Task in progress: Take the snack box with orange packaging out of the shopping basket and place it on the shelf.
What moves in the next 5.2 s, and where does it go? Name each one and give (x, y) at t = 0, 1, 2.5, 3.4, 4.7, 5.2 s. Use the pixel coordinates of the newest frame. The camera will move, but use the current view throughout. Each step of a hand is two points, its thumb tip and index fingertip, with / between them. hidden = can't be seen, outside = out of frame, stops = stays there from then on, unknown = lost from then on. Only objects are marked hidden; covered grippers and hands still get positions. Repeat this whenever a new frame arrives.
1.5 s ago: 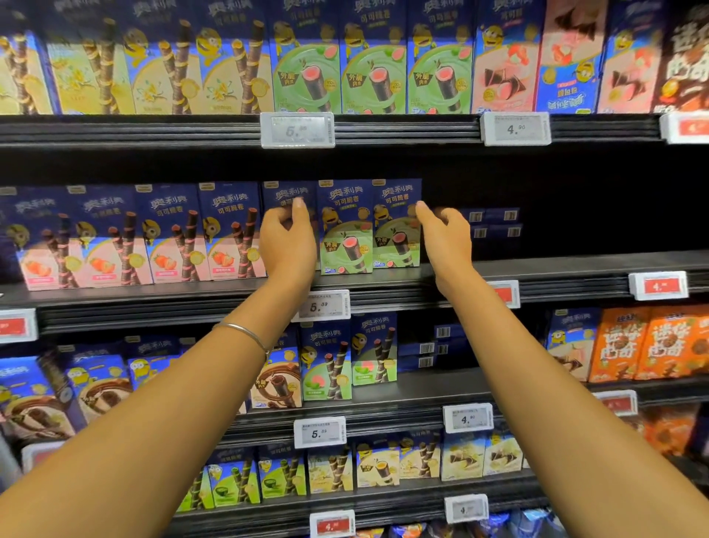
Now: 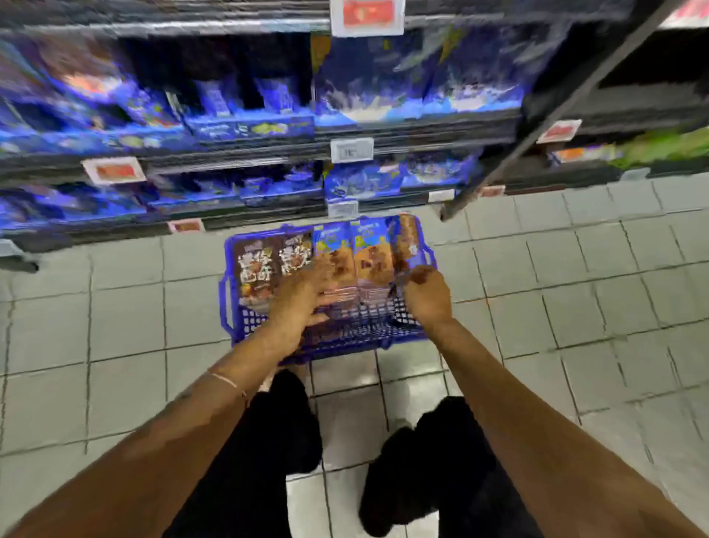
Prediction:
orange and blue snack box: (407, 244) (389, 249) (345, 254) (317, 253) (334, 282) (345, 281)
orange and blue snack box: (373, 251) (373, 251) (395, 212) (341, 198) (336, 192) (343, 231)
orange and blue snack box: hidden hidden hidden hidden (394, 208) (350, 218)
left hand: (322, 263)/(337, 272) (340, 240)/(347, 247) (333, 226)/(341, 231) (340, 226)/(338, 222) (330, 222)/(332, 214) (313, 217)/(339, 213)
right hand: (402, 281)/(402, 288) (404, 248)/(403, 245) (401, 242)/(412, 234) (383, 241)/(369, 249) (400, 226)/(407, 213) (385, 227)/(371, 220)

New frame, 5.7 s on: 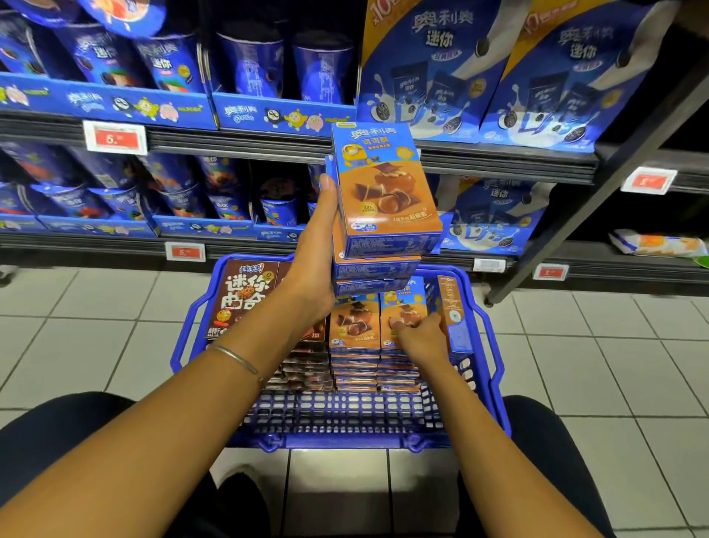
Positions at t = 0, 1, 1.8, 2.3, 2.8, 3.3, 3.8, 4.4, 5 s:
orange and blue snack box: (370, 286) (345, 287) hidden hidden hidden hidden hidden hidden hidden
orange and blue snack box: (374, 267) (341, 269) hidden hidden hidden hidden hidden hidden hidden
orange and blue snack box: (384, 189) (334, 199) hidden hidden hidden hidden hidden hidden hidden
orange and blue snack box: (403, 311) (383, 152) hidden hidden hidden hidden hidden hidden hidden
left hand: (327, 184)/(374, 193) (305, 183)/(340, 202) unknown
right hand: (391, 317)/(420, 318) (401, 158)/(407, 164) unknown

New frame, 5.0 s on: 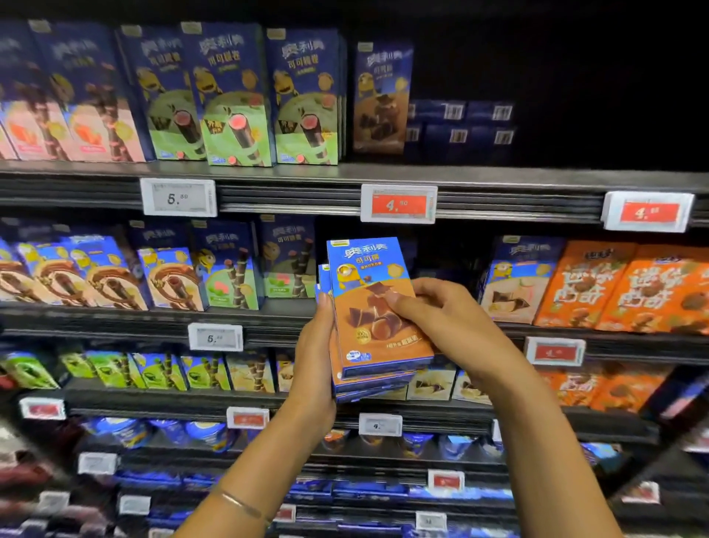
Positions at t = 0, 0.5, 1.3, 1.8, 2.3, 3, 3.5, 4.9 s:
orange and blue snack box: (369, 393) (356, 387) (367, 361) (322, 269) (256, 138) (372, 84) (383, 90) (404, 104)
orange and blue snack box: (366, 379) (352, 323) (365, 297) (350, 311) (337, 183) (504, 100) (504, 106) (501, 108)
orange and blue snack box: (377, 304) (426, 157) (445, 102) (442, 93) stops
left hand: (328, 296)/(367, 301) (319, 297)/(344, 298) (333, 271)/(363, 276) (323, 286)/(339, 287) (309, 145)/(306, 165) (373, 54)/(347, 73) (381, 68)/(368, 73) (425, 53)/outside
right hand: (386, 295)/(383, 297) (446, 176)/(440, 160) (451, 116)/(473, 100) (462, 95)/(476, 96) (394, 152)/(377, 166) (521, 113)/(532, 104) (540, 120)/(539, 127) (433, 123)/(442, 128)

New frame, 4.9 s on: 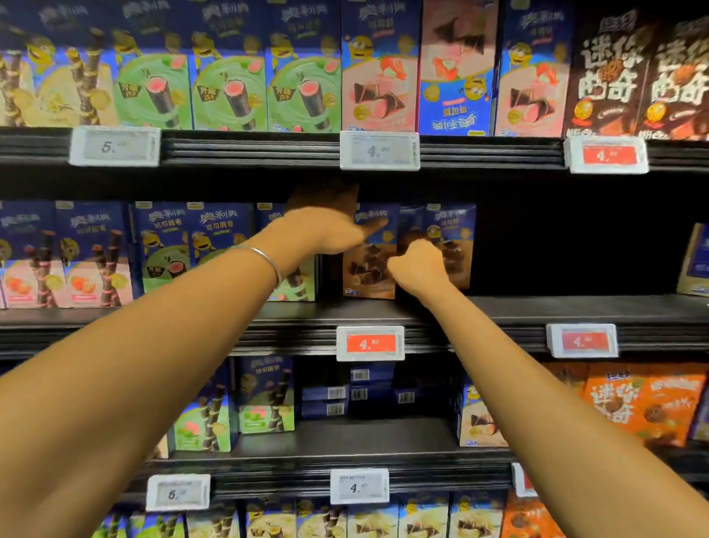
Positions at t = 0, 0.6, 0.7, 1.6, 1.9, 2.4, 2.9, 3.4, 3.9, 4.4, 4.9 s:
orange and blue snack box: (370, 253) (354, 252) (352, 252) (346, 250) (346, 252) (375, 306) hidden hidden hidden hidden hidden
left hand: (383, 219)/(357, 176) (381, 198)/(374, 186) (381, 204)/(370, 191) (368, 209)/(354, 202) (389, 202)/(370, 188) (365, 445)/(368, 412) outside outside outside outside outside
right hand: (395, 265)/(403, 270) (373, 259)/(380, 242) (371, 256)/(380, 238) (384, 259)/(381, 267) (421, 249)/(421, 251) (503, 396)/(492, 382) outside outside outside outside outside

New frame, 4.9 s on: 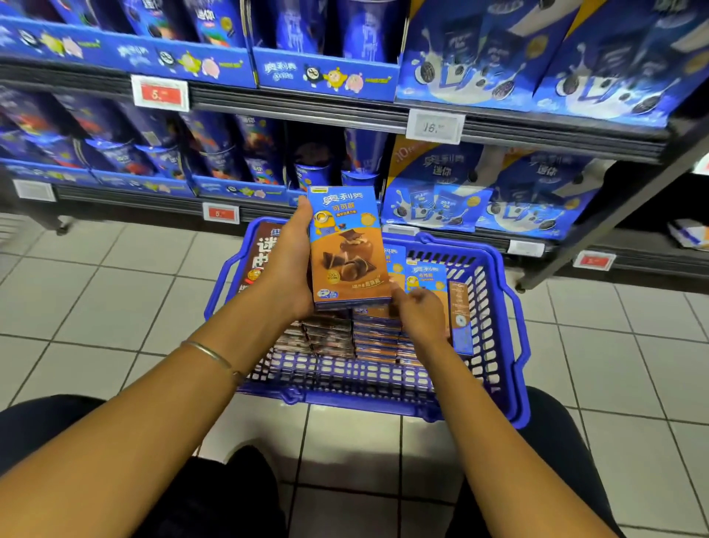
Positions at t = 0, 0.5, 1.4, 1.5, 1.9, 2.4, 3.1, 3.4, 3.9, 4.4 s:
orange and blue snack box: (348, 245) (347, 253) (329, 266) (333, 266) (356, 300) (354, 309) (356, 305) (362, 306) (360, 306) (366, 313)
orange and blue snack box: hidden (392, 280) (368, 239) (371, 241) (357, 226) (358, 237) (335, 239) (362, 287) (361, 287) (367, 299)
orange and blue snack box: hidden hidden hidden hidden (424, 302) (424, 293) (387, 220) (367, 213) (367, 212) (375, 223)
left hand: (307, 200)/(356, 224) (299, 206)/(354, 232) (324, 194)/(369, 215) (340, 186)/(380, 216) (340, 194)/(371, 217) (341, 203)/(373, 229) (335, 196)/(369, 225) (313, 192)/(373, 218) (308, 190)/(367, 218) (318, 197)/(380, 227)
right hand: (393, 281)/(401, 302) (405, 290)/(413, 290) (391, 261)/(378, 251) (395, 260)/(383, 252) (436, 270)/(433, 278) (429, 311)/(445, 303) (407, 237)/(411, 236) (432, 221)/(411, 227) (431, 329)/(453, 327) (448, 326)/(427, 325)

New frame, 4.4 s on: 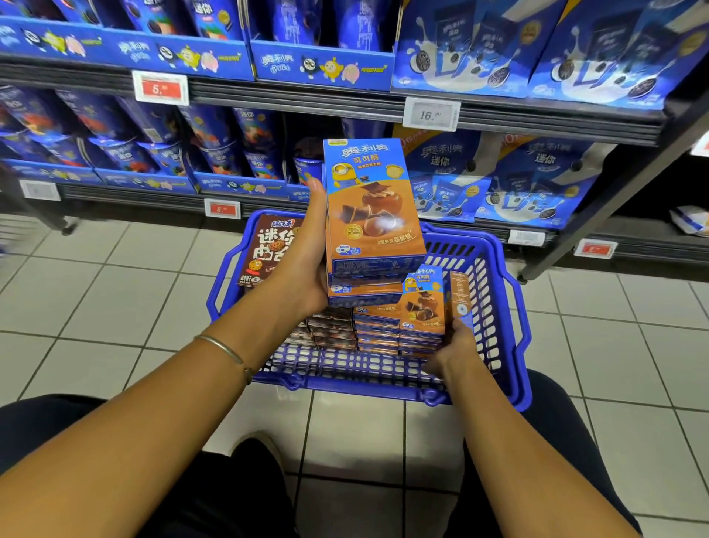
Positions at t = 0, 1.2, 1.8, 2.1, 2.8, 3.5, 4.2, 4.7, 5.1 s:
orange and blue snack box: (364, 295) (362, 303) (360, 307) (348, 305) (296, 146) hidden hidden hidden hidden
orange and blue snack box: (366, 282) (362, 288) (362, 292) (347, 291) (299, 128) hidden hidden hidden hidden
orange and blue snack box: (372, 206) (367, 215) (369, 222) (348, 222) (285, 56) hidden hidden hidden hidden
orange and blue snack box: (460, 302) (451, 249) (489, 170) (469, 102) hidden hidden hidden hidden hidden
left hand: (316, 182)/(377, 210) (313, 190)/(373, 219) (316, 195)/(373, 223) (296, 199)/(356, 223) outside/(310, 51) unknown
right hand: (449, 313)/(428, 314) (422, 252)/(471, 270) (439, 190)/(477, 177) (405, 145)/(425, 130) outside unknown

